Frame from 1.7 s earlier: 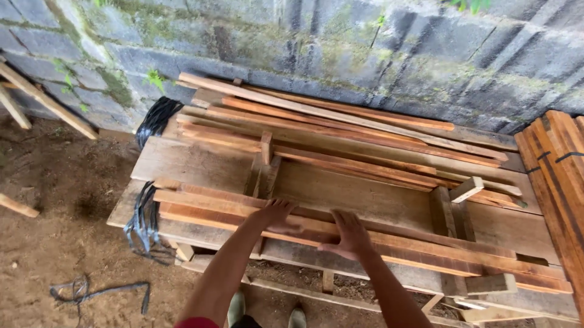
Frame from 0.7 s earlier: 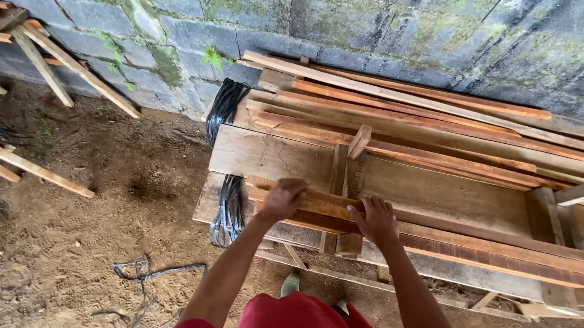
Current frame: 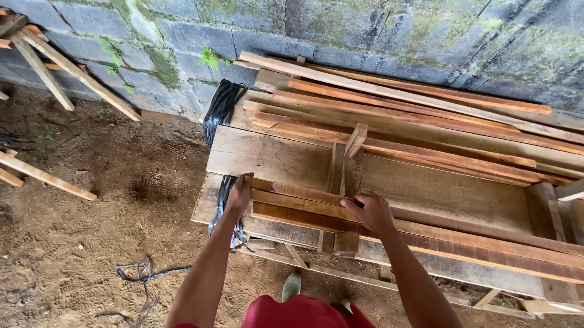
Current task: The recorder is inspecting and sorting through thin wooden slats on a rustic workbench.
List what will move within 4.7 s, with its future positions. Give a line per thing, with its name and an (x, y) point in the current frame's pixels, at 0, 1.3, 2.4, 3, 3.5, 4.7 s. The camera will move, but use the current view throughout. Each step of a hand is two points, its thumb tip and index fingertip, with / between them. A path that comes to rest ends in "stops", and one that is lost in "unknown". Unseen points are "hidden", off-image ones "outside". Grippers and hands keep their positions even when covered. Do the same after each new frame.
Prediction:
stack of pinkish-brown wooden slats: (440, 223) (463, 223) (477, 197) (470, 186) (465, 189) (441, 174)
left hand: (248, 176)/(255, 173) (401, 207)/(378, 209) (432, 190)/(393, 197) (426, 176)/(388, 180) (377, 161)/(358, 153) (360, 157)/(356, 159)
right hand: (342, 201)/(352, 204) (475, 224)/(503, 243) (478, 204)/(496, 217) (477, 189)/(489, 204) (511, 175)/(531, 168) (506, 179)/(499, 184)

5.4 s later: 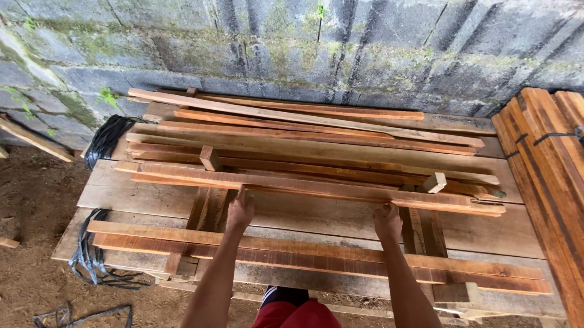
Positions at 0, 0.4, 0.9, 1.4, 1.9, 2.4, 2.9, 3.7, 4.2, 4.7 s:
stack of light orange wooden slats: (312, 251) (312, 251) (312, 251) (312, 251) (312, 251) (314, 253) (313, 252) (311, 224) (307, 225) (309, 214)
left hand: (253, 199)/(246, 188) (260, 199)/(249, 184) (282, 200)/(291, 173) (288, 200)/(289, 184) (296, 199)/(295, 175) (304, 256)/(285, 249) (298, 256)/(272, 248) (296, 224)/(279, 219) (258, 230)/(261, 214) (260, 217)/(266, 200)
right hand: (376, 208)/(387, 202) (376, 210)/(389, 199) (343, 206)/(343, 175) (339, 203)/(346, 195) (339, 201)/(340, 179) (332, 247)/(347, 260) (326, 254)/(350, 266) (327, 224)/(346, 236) (357, 243)/(362, 225) (360, 230)/(362, 210)

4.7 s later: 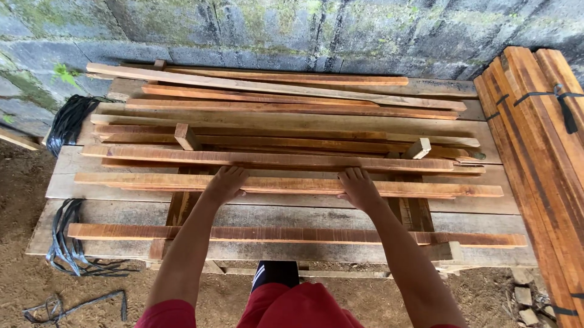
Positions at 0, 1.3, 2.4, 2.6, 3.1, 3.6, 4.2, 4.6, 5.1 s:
stack of light orange wooden slats: (290, 186) (294, 170) (290, 171) (289, 170) stops
stack of dark reddish wooden slats: (294, 235) (294, 235) (294, 235) (294, 235) (294, 235) (300, 231) (298, 210) (299, 201) (296, 199)
left hand: (241, 193)/(246, 175) (290, 180)/(295, 150) (227, 174)/(233, 146) (224, 174)/(232, 146) (266, 206)/(253, 181) (261, 239)/(257, 223) (260, 213)/(260, 201) (265, 209)/(263, 198) (262, 206)/(264, 182)
right hand: (342, 197)/(342, 177) (302, 178)/(300, 151) (360, 185)/(359, 154) (359, 181)/(360, 150) (348, 200)/(359, 197) (338, 245)/(345, 229) (345, 221)/(350, 211) (343, 214)/(348, 204) (341, 209)/(344, 187)

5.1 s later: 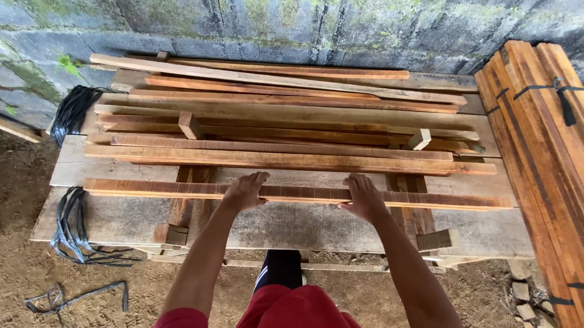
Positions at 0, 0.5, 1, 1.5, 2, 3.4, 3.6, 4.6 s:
stack of dark reddish wooden slats: (297, 194) (294, 190) (290, 170) (291, 170) (294, 172) (274, 168) stops
left hand: (262, 202)/(265, 177) (235, 196)/(241, 189) (236, 173)/(242, 170) (282, 182)/(291, 147) (254, 186)/(247, 142) (253, 162)/(246, 142) (257, 163)/(252, 142) (169, 179)/(158, 152)
right hand: (341, 205)/(345, 182) (352, 200)/(353, 192) (348, 179)/(351, 172) (316, 179)/(311, 147) (345, 188)/(347, 149) (342, 178)/(347, 144) (307, 178)/(316, 144) (208, 159)/(218, 139)

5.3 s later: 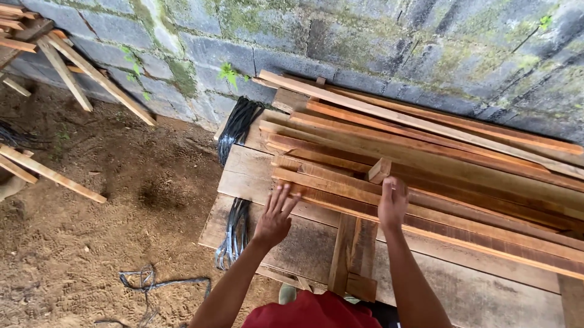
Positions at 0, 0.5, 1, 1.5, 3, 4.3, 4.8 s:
left hand: (288, 219)/(298, 192) (284, 200)/(274, 199) (286, 198)/(274, 195) (284, 199)/(275, 191) (280, 202)/(271, 183) (284, 200)/(276, 186) (283, 199)/(276, 184)
right hand: (377, 183)/(386, 181) (305, 210)/(309, 194) (312, 206)/(315, 193) (314, 208)/(318, 195) stops

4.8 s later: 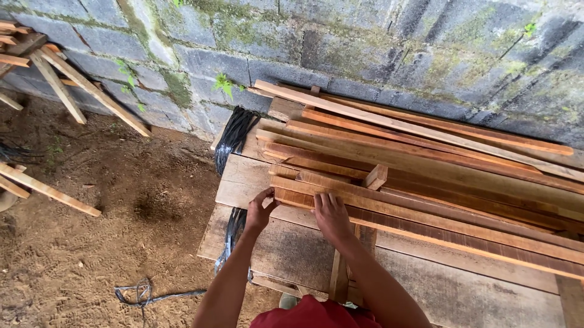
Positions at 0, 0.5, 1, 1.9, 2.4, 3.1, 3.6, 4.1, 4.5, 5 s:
stack of light orange wooden slats: (449, 226) (449, 226) (449, 226) (446, 220) (444, 219) (444, 218) (444, 214) stops
left hand: (281, 204)/(274, 189) (278, 202)/(274, 188) (277, 203)/(278, 196) (271, 200)/(271, 176) (281, 180)/(280, 179) (294, 185)/(291, 188) (295, 178)/(297, 180) (302, 189)/(290, 186) (300, 188)/(285, 185) (297, 190)/(286, 188)
right hand: (314, 212)/(318, 197) (312, 210)/(316, 198) (312, 209)/(315, 198) (312, 195)/(314, 181) (330, 198)/(337, 186) (335, 201)/(341, 189) (338, 197)/(344, 181) stops

